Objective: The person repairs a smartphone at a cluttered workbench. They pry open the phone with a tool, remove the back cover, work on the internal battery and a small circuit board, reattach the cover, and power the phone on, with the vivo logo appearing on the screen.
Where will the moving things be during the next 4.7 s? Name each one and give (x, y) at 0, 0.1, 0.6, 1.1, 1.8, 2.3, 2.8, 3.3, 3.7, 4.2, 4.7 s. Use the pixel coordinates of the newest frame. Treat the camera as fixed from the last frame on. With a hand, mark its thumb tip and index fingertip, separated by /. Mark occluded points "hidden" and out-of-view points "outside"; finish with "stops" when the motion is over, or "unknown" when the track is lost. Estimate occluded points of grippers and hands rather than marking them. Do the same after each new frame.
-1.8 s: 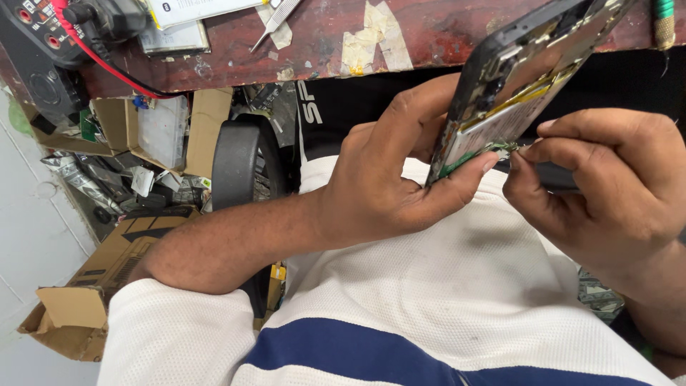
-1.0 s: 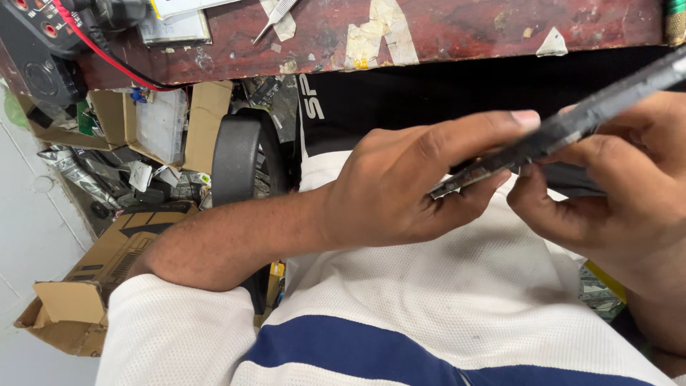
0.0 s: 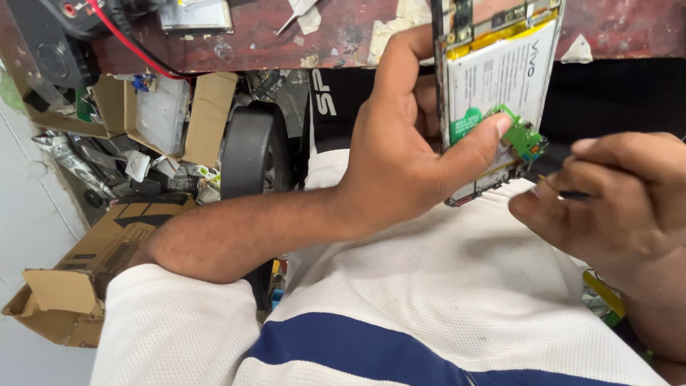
vivo smartphone with open back: (498, 75) (496, 67) (469, 40) (478, 31) (460, 64) (449, 61) (480, 61) (486, 62) (486, 59) (505, 63) (501, 56)
small green circuit board: (517, 133) (519, 120) (505, 87) (510, 90) (502, 127) (496, 130) (507, 135) (501, 179) (485, 201) (488, 207) (488, 191)
tiny orange phone part: (544, 180) (554, 161) (606, 54) (621, 53) hidden hidden hidden hidden hidden hidden hidden
left hand: (495, 129)/(458, 48) (491, 118)/(454, 38) (474, 87)/(426, 5) (483, 94)/(436, 6) (468, 127)/(422, 40) (454, 129)/(415, 48) (477, 126)/(450, 46) (463, 108)/(452, 33) (456, 114)/(444, 31) (467, 130)/(452, 29) (467, 115)/(453, 19)
right hand: (519, 187)/(575, 175) (533, 172)/(587, 158) (627, 67)/(613, 68) (635, 69)/(625, 82) (593, 69)/(599, 96) (673, 111)/(631, 145) (572, 128)/(601, 89) (522, 179)/(549, 162) (513, 213)/(517, 206) (509, 210)/(507, 209) (529, 203)/(519, 199)

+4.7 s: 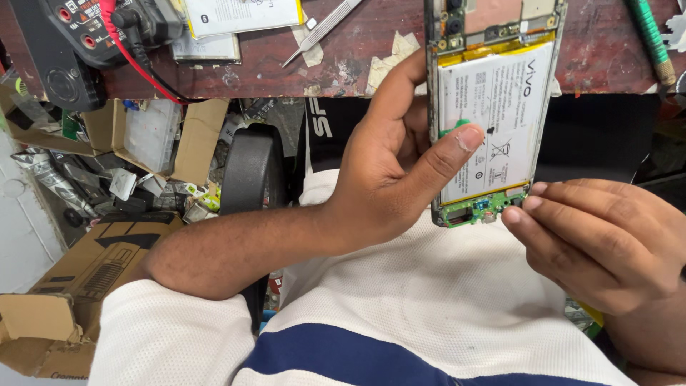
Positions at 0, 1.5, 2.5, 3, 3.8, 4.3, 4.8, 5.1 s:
vivo smartphone with open back: (493, 91) (490, 74) (495, 95) (501, 103) (479, 101) (483, 94) (533, 180) (535, 182)
small green circuit board: (482, 208) (490, 190) (494, 195) (492, 202) (478, 198) (484, 193) (491, 245) (493, 247)
left hand: (466, 142)/(450, 58) (493, 205)/(443, 46) (481, 203)/(434, 66) (483, 211)/(444, 81) (481, 207)/(447, 83) (473, 204)/(451, 70) (470, 253)/(516, 128) (471, 257)/(514, 134)
right hand: (519, 219)/(511, 216) (527, 197)/(508, 154) (523, 189)/(503, 165) (520, 194)/(503, 175) (500, 191)/(488, 170) (516, 186)/(499, 155) (564, 167)/(549, 146) (568, 170)/(558, 153)

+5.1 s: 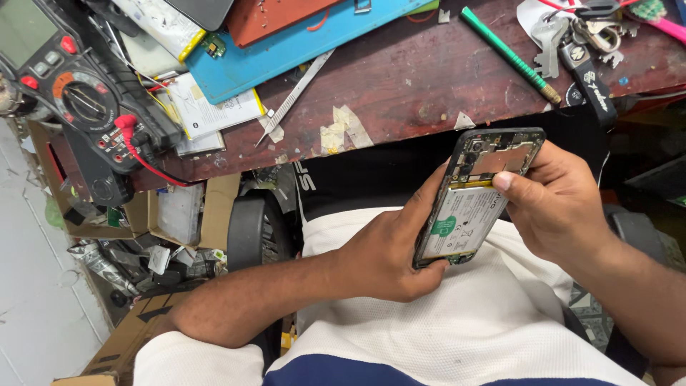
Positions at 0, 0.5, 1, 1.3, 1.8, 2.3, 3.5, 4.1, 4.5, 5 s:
vivo smartphone with open back: (477, 195) (458, 175) (483, 199) (483, 204) (495, 202) (500, 206) (510, 224) (486, 368) outside (420, 376)
small green circuit board: (456, 258) (450, 245) hidden hidden hidden hidden (487, 282) outside outside outside
left hand: (439, 270)/(443, 159) (440, 232)/(430, 148) (458, 259)/(469, 182) (435, 241)/(464, 195) (441, 245)/(468, 212) (443, 246)/(463, 203) (466, 251)/(482, 215) outside/(465, 372) outside (383, 367)/(395, 356)
right hand: (505, 180)/(494, 167) (484, 182)/(490, 105) (499, 179)/(493, 164) (497, 184)/(501, 175) (504, 196)/(516, 175) (497, 208)/(517, 181) (511, 208)/(527, 191) (489, 340)/(508, 330) outside outside/(432, 373)

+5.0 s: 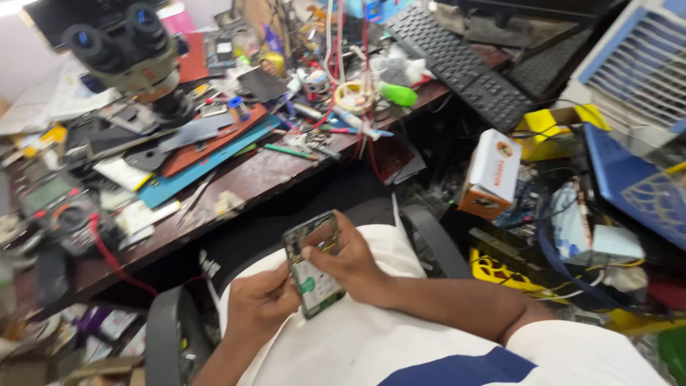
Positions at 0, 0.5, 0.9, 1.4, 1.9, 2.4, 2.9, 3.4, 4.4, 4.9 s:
vivo smartphone with open back: (317, 263) (350, 259) (361, 224) (366, 226) (329, 209) (330, 205) (328, 208) (328, 214) (331, 183) (332, 186)
small green circuit board: (324, 303) (336, 296) (346, 289) (360, 280) (350, 264) hidden hidden hidden hidden hidden
left hand: (292, 285)/(295, 262) (324, 287)/(326, 265) (332, 258)/(338, 219) (341, 255)/(348, 220) (340, 238)/(313, 202) (377, 269)/(325, 203) (307, 216)/(293, 196) (313, 226)/(308, 223) (247, 104)/(232, 104) (244, 113)/(238, 109)
right hand: (307, 253)/(315, 237) (343, 248)/(350, 232) (362, 215)/(370, 196) (368, 214)/(379, 205) (350, 217)/(370, 151) (379, 204)/(338, 198) (347, 232)/(327, 204) (349, 265)/(330, 211) (329, 220)/(327, 191) (329, 224)/(329, 191)

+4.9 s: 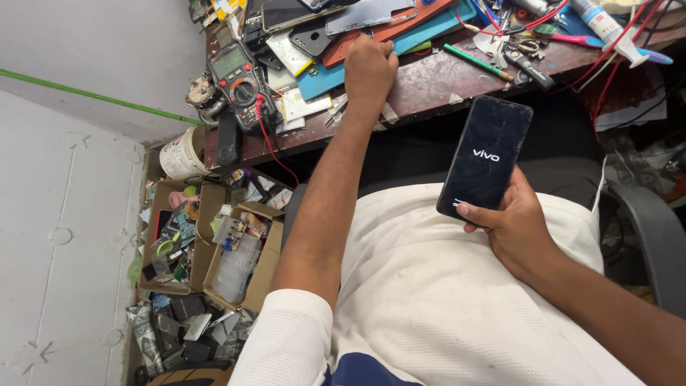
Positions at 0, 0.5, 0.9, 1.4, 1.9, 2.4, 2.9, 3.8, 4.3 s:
vivo smartphone with open back: (485, 160) (501, 173) (508, 207) (511, 202) (503, 204) (535, 191) (524, 241) (636, 220) (605, 222)
SIM card tray: (368, 32) (389, 104) (459, 201) (449, 205) (439, 208) (427, 213) (377, 201) hidden hidden
left hand: (404, 32)/(397, 25) (429, 94)/(411, 103) (449, 216)/(437, 211) (460, 202)/(437, 203) (442, 202)/(425, 206) (415, 244)/(414, 225) (383, 223)/(369, 214) (477, 294)/(500, 275) (459, 314)/(476, 281)
right hand: (461, 208)/(478, 163) (518, 239)/(489, 169) (531, 272)/(482, 197) (535, 264)/(490, 194) (526, 267)/(483, 193) (556, 195)/(516, 192) (559, 248)/(516, 204) (610, 237)/(597, 229) (587, 251)/(575, 247)

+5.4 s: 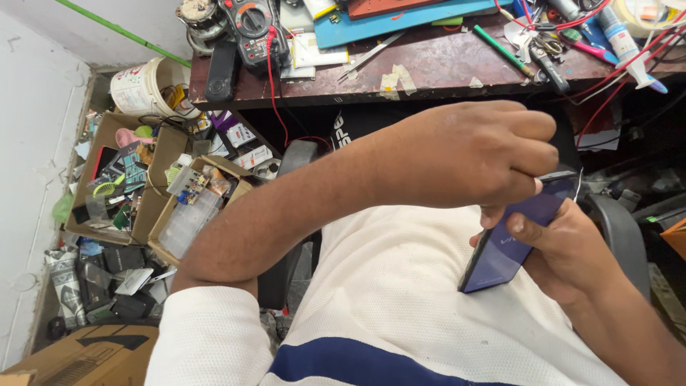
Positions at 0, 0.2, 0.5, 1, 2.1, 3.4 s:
vivo smartphone with open back: (517, 231) (514, 237) (516, 239) (551, 235) (526, 226) (486, 214)
small green circuit board: hidden hidden hidden hidden (512, 293) (512, 271)
left hand: (508, 210)/(496, 188) (489, 240)/(529, 207) (503, 233)/(537, 209) (499, 237)/(541, 160) (427, 216)/(424, 188) (432, 206)/(433, 205)
right hand: (514, 219)/(501, 209) (519, 228)/(495, 208) (525, 232)/(500, 206) (589, 214)/(557, 202) (541, 186)/(457, 156) (518, 184)/(435, 199)

